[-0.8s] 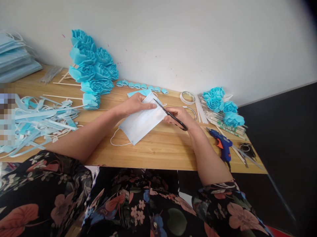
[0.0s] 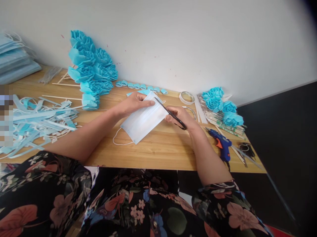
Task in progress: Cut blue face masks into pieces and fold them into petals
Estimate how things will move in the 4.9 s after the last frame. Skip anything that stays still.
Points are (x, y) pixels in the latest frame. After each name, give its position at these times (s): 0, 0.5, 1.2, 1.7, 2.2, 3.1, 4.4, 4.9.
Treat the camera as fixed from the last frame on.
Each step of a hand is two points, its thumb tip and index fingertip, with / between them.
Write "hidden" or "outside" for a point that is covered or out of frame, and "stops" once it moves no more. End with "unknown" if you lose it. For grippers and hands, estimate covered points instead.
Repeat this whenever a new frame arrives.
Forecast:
light blue face mask: (144, 120) (143, 121) (142, 121) (142, 122) (152, 107) (146, 86) (129, 74) (152, 67)
black-handled scissors: (170, 113) (169, 114) (169, 114) (168, 114) (176, 106) (173, 104) (164, 110) (171, 107)
left hand: (157, 104)/(152, 109) (158, 106)/(152, 112) (158, 106)/(152, 112) (158, 107)/(152, 112) (154, 107)/(156, 103) (133, 75)/(143, 79) (146, 80)/(143, 74) (166, 81)/(160, 76)
right hand: (162, 117)/(163, 118) (162, 118)/(164, 119) (161, 118)/(162, 119) (161, 118)/(159, 116) (167, 106)/(168, 109) (172, 99)/(163, 104) (158, 111)/(155, 114) (167, 104)/(158, 108)

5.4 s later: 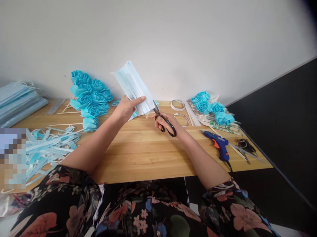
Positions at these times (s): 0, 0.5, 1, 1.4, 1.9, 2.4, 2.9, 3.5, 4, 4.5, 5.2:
light blue face mask: (134, 88) (135, 89) (135, 90) (136, 91) (135, 90) (134, 91) (135, 91) (140, 93) stops
left hand: (146, 97)/(144, 92) (146, 97)/(144, 90) (147, 97)/(145, 94) (147, 97)/(144, 95) (146, 98)/(144, 92) (146, 97)/(144, 94) (147, 98)/(145, 95) (150, 102)/(147, 97) (150, 101)/(148, 97) (149, 102)/(147, 97) (151, 104)/(149, 99)

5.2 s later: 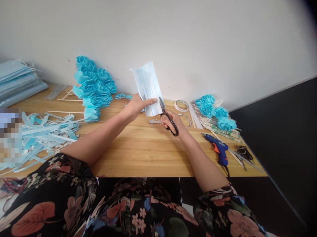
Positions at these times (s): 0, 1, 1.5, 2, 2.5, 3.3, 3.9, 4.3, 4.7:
light blue face mask: (148, 88) (150, 92) (150, 92) (148, 94) (149, 96) (152, 98) stops
left hand: (158, 100)/(155, 96) (160, 103)/(157, 99) (160, 102)/(157, 99) (157, 98)/(154, 95) (159, 101)/(156, 97) (160, 103)/(158, 102) (160, 103)/(158, 102) (160, 102)/(158, 101) (157, 97)/(152, 95)
right hand: (159, 115)/(158, 118) (160, 114)/(164, 122) (160, 114)/(165, 123) (159, 115)/(164, 123) (160, 115)/(160, 104) (160, 115)/(160, 105) (160, 114)/(159, 105) (159, 114)/(160, 105) (160, 116)/(158, 108)

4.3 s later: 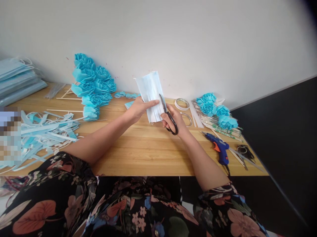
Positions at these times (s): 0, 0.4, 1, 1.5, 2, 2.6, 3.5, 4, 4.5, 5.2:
light blue face mask: (151, 96) (149, 97) (153, 101) (153, 102) (153, 102) (152, 102) (154, 104) (151, 96) (154, 101) (155, 99)
black-handled scissors: (167, 113) (167, 114) (167, 114) (167, 113) (166, 114) (166, 113) (167, 110) (164, 103) (166, 108) (167, 106)
left hand: (160, 100)/(158, 99) (157, 95)/(152, 93) (159, 100)/(156, 99) (160, 100)/(156, 99) (159, 100)/(156, 98) (158, 97)/(156, 97) (160, 97)/(155, 95) (159, 88)/(155, 88) (162, 93)/(159, 92) (163, 92)/(159, 92)
right hand: (159, 112)/(160, 104) (160, 114)/(158, 106) (161, 114)/(159, 105) (160, 113)/(159, 105) (159, 113)/(158, 107) (159, 113)/(159, 106) (160, 110)/(158, 101) (157, 101)/(154, 98) (159, 105)/(158, 104) (161, 104)/(158, 102)

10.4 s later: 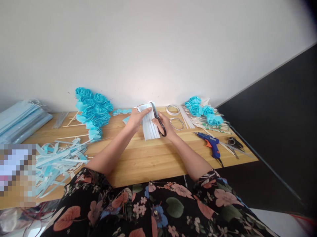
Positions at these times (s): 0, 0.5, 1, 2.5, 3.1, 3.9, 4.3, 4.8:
light blue face mask: (149, 121) (148, 121) (148, 121) (145, 128) (148, 108) (142, 110) (122, 101) (123, 103)
black-handled scissors: (158, 118) (157, 119) (157, 119) (164, 115) (171, 111) (166, 113) (163, 114) (150, 123)
left hand: (152, 108)/(150, 109) (152, 108)/(150, 109) (151, 108)/(150, 109) (155, 123)/(155, 116) (140, 100)/(139, 102) (153, 112)/(151, 110) (136, 98)/(133, 101) (136, 100)/(135, 107)
right hand: (151, 119)/(151, 116) (151, 120)/(150, 115) (151, 120)/(150, 115) (157, 119)/(156, 111) (162, 112)/(162, 108) (158, 114)/(158, 107) (157, 113)/(156, 109) (144, 124)/(141, 123)

